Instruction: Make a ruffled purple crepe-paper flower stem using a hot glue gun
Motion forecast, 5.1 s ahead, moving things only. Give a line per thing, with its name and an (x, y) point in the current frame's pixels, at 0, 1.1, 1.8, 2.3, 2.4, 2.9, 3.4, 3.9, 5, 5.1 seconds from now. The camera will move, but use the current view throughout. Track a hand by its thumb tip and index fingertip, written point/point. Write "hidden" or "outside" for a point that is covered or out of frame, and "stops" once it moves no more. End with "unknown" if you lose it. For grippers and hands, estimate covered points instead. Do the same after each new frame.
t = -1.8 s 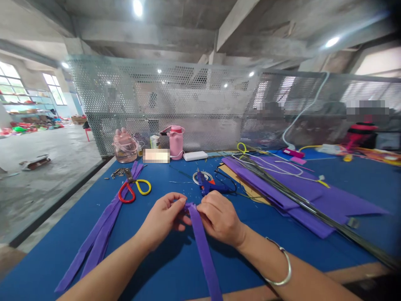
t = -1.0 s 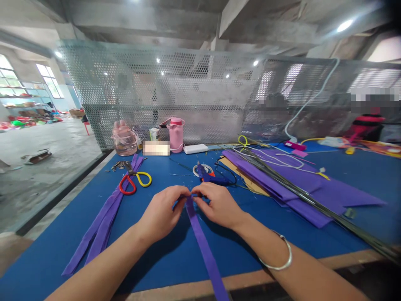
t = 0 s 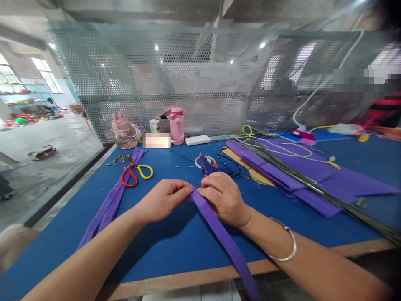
purple crepe-paper strip on wire stem: (219, 232) (196, 240) (195, 236) (193, 228) (192, 227) (203, 227) (205, 230) (205, 231) (198, 223) (199, 222)
blue hot glue gun: (212, 170) (212, 170) (209, 169) (218, 159) (219, 153) (204, 178) (203, 182) (205, 182) (220, 172) (220, 172)
left hand: (193, 188)/(194, 199) (168, 182)/(174, 190) (168, 184)/(174, 190) (161, 185)/(166, 193) (165, 188)/(173, 194) (178, 191)/(182, 194) (178, 191)/(182, 195) (179, 191)/(182, 195) (185, 167)/(183, 168) (187, 160)/(185, 163)
right hand: (199, 193)/(198, 196) (215, 164)/(218, 171) (224, 175)/(209, 163) (216, 163)/(214, 154) (220, 159)/(216, 160) (213, 182)/(217, 190) (210, 187)/(210, 190) (210, 187)/(207, 188) (206, 179)/(199, 179) (202, 176)/(199, 183)

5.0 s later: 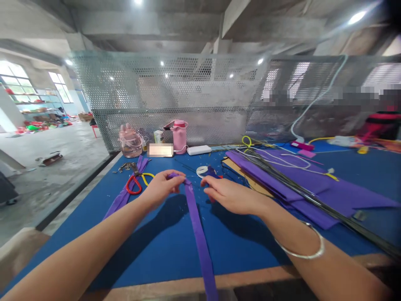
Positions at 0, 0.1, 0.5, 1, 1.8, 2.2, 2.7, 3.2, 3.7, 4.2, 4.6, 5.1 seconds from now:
purple crepe-paper strip on wire stem: (199, 230) (200, 229) (201, 241) (206, 229) (214, 246) (210, 239) (218, 246) (199, 247) (199, 246) (198, 248) (197, 238) (202, 235)
blue hot glue gun: (213, 174) (213, 174) (213, 174) (213, 174) (213, 174) (213, 174) (213, 174) (213, 174) (213, 174) (213, 174) (216, 179) (223, 163)
left hand: (188, 177)/(185, 178) (189, 170)/(187, 173) (188, 182)/(189, 186) (191, 187)/(192, 187) (189, 196)/(190, 201) (188, 201)/(195, 202) (191, 202)/(196, 206) (184, 195)/(189, 196) (168, 188)/(173, 194) (164, 185)/(170, 189) (186, 202)/(194, 200) (186, 201)/(188, 203)
right hand: (206, 189)/(201, 189) (203, 186)/(200, 192) (194, 199)/(192, 198) (199, 191)/(203, 197) (198, 207)/(199, 214) (200, 198)/(202, 205) (195, 204)/(198, 210) (194, 202)/(192, 202) (200, 205)/(194, 201) (201, 190)/(201, 196) (226, 183)/(216, 174) (224, 168)/(222, 168)

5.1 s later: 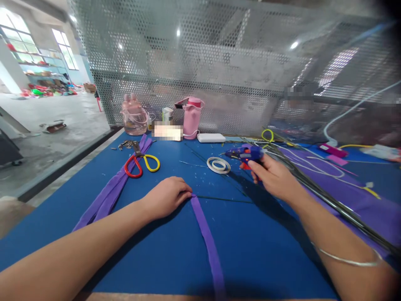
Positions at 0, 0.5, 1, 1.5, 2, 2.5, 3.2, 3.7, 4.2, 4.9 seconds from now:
purple crepe-paper strip on wire stem: (208, 237) (211, 241) (213, 243) (210, 245) (207, 243) (202, 235) (204, 229) (211, 235) (227, 233) (226, 244)
blue hot glue gun: (247, 156) (222, 187) (221, 187) (223, 191) (231, 168) (232, 173) stops
left hand: (192, 194)/(194, 196) (191, 193)/(192, 194) (191, 193)/(192, 194) (192, 194)/(193, 194) (190, 196)/(193, 195) (195, 183)/(195, 179) (194, 170)/(189, 164) (199, 174)/(198, 177) (202, 185)/(196, 168) (201, 190)/(203, 192)
right hand: (246, 161)/(241, 161) (228, 190)/(229, 200) (229, 192)/(235, 201) (230, 196)/(238, 207) (235, 176)/(227, 162) (232, 208)/(219, 194) (206, 185)/(211, 192) (207, 197)/(201, 201) (211, 188)/(212, 195) (209, 200)/(206, 200)

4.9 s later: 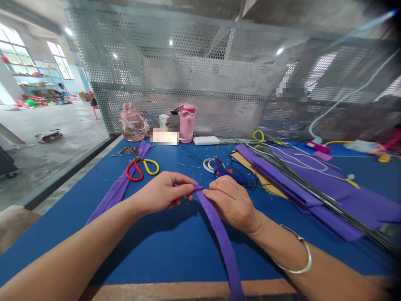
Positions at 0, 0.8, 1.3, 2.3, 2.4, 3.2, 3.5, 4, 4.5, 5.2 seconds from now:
purple crepe-paper strip on wire stem: (221, 232) (218, 239) (202, 244) (198, 238) (196, 236) (198, 238) (198, 239) (197, 237) (197, 236) (196, 234)
blue hot glue gun: (226, 171) (226, 171) (226, 171) (226, 171) (221, 174) (224, 171) (213, 185) (216, 184) (217, 186) (229, 165)
left hand: (198, 188)/(200, 190) (195, 193)/(199, 194) (185, 192)/(189, 199) (190, 195)/(194, 191) (188, 193)/(193, 190) (187, 195)/(188, 197) (187, 195)/(188, 198) (186, 194)/(188, 198) (186, 194)/(189, 198) (182, 193)/(191, 195)
right hand: (205, 196)/(202, 196) (202, 190)/(201, 196) (197, 200)/(194, 195) (235, 158)/(240, 169) (233, 167)/(235, 170) (231, 172)/(226, 176) (223, 186)/(221, 193) (222, 188)/(228, 196) (221, 192)/(229, 197) (229, 173)/(222, 164)

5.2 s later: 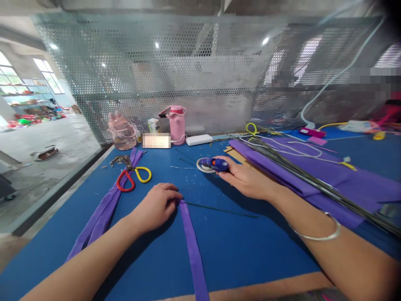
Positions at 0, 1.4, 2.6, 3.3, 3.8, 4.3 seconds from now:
purple crepe-paper strip on wire stem: (191, 240) (199, 232) (217, 233) (211, 235) (215, 239) (206, 246)
blue hot glue gun: (217, 165) (208, 173) stops
left hand: (174, 199)/(184, 199) (180, 180)/(183, 180) (188, 191)/(186, 188) (184, 190)/(191, 201) (185, 202)/(193, 201) (184, 200)/(187, 213)
right hand: (219, 173)/(213, 163) (191, 199)/(190, 203) (199, 196)/(197, 201) (195, 206)/(198, 211) (196, 196)/(195, 198) (188, 204)/(190, 206)

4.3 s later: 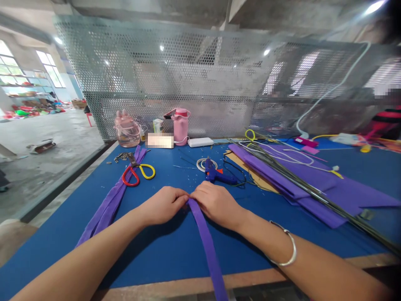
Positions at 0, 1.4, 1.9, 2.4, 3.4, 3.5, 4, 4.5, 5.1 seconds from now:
purple crepe-paper strip on wire stem: (206, 239) (196, 235) (195, 238) (193, 239) (193, 237) stops
blue hot glue gun: (217, 175) (221, 163) (216, 173) (233, 156) (226, 168) (216, 180) (207, 187) (206, 200) (207, 197)
small white tape roll: (204, 164) (204, 164) (204, 164) (199, 175) (207, 166) stops
left hand: (189, 196)/(191, 208) (177, 196)/(181, 199) (177, 195)/(183, 194) (210, 189)/(203, 187) (179, 188)/(181, 191) (178, 195)/(181, 198) stops
right hand: (192, 200)/(192, 202) (222, 171)/(218, 156) (218, 178)/(221, 185) (229, 154)/(224, 162) (233, 167)/(225, 174) (223, 178)/(219, 186) (209, 188)/(218, 197) (209, 205)/(202, 202) (209, 203)/(202, 198)

